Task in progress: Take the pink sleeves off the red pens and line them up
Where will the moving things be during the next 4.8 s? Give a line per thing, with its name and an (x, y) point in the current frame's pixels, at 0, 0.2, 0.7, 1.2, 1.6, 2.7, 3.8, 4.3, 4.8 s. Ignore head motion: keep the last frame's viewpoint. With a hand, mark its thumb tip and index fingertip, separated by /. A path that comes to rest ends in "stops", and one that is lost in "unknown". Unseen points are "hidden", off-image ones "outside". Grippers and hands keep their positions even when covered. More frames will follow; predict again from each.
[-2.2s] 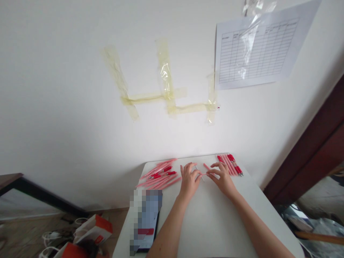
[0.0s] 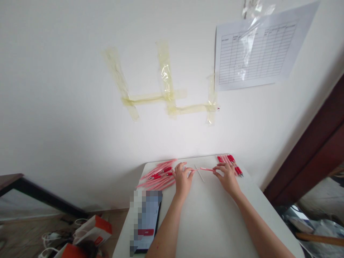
left hand: (193, 172)/(193, 171) (193, 172)/(193, 171) (194, 173)/(196, 172) (193, 172)/(195, 167) (186, 173)/(186, 169) (185, 171)/(184, 173) (189, 175)/(188, 172) (188, 175)/(190, 174) (186, 172)/(188, 171)
right hand: (214, 170)/(214, 169) (213, 170)/(213, 170) (211, 172)/(211, 171) (212, 170)/(211, 169) (213, 169)/(212, 168) (214, 172)/(214, 172) (207, 176)/(207, 172) (205, 178)/(205, 178) (212, 172)/(210, 172)

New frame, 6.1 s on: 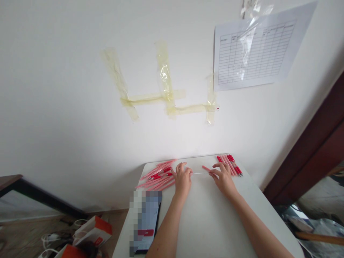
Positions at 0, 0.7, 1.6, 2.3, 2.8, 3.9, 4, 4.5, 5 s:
pink lower pen sleeve: (186, 171) (186, 171) (186, 171) (190, 170) (192, 171) (199, 174) (198, 174) (196, 170) (195, 170)
thin white ink refill: (200, 173) (200, 176) (205, 171) (208, 170) (208, 171) (206, 174) (206, 172) (203, 165) (202, 168)
left hand: (189, 173)/(192, 174) (191, 175)/(194, 175) (187, 173)/(184, 170) (187, 173)/(187, 172) (189, 173)/(189, 171) (196, 176)/(196, 175) (195, 175)/(196, 174) (192, 171)/(193, 171) (192, 172)/(193, 171)

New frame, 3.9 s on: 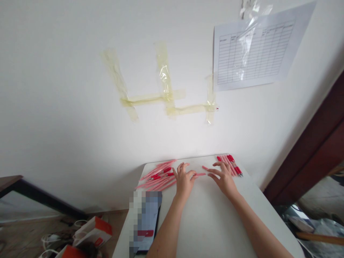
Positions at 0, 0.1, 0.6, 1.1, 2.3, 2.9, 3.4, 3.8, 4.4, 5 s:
pink lower pen sleeve: (199, 174) (198, 174) (195, 170) (195, 171) (191, 169) (194, 171) stops
thin white ink refill: (206, 174) (206, 173) (203, 165) (202, 168) (199, 169) hidden hidden hidden hidden hidden
left hand: (196, 177)/(196, 175) (195, 176)/(196, 174) (192, 172)/(193, 171) (192, 172)/(193, 171) (187, 171)/(188, 170) (191, 173)/(192, 171) stops
right hand: (210, 173)/(207, 170) (209, 173)/(207, 167) (214, 172)/(213, 169) (214, 172)/(215, 172) (217, 169)/(216, 167) (215, 170)/(214, 168) (214, 170)/(213, 169) (214, 171)/(213, 173) (210, 176)/(212, 175) (210, 175)/(212, 178)

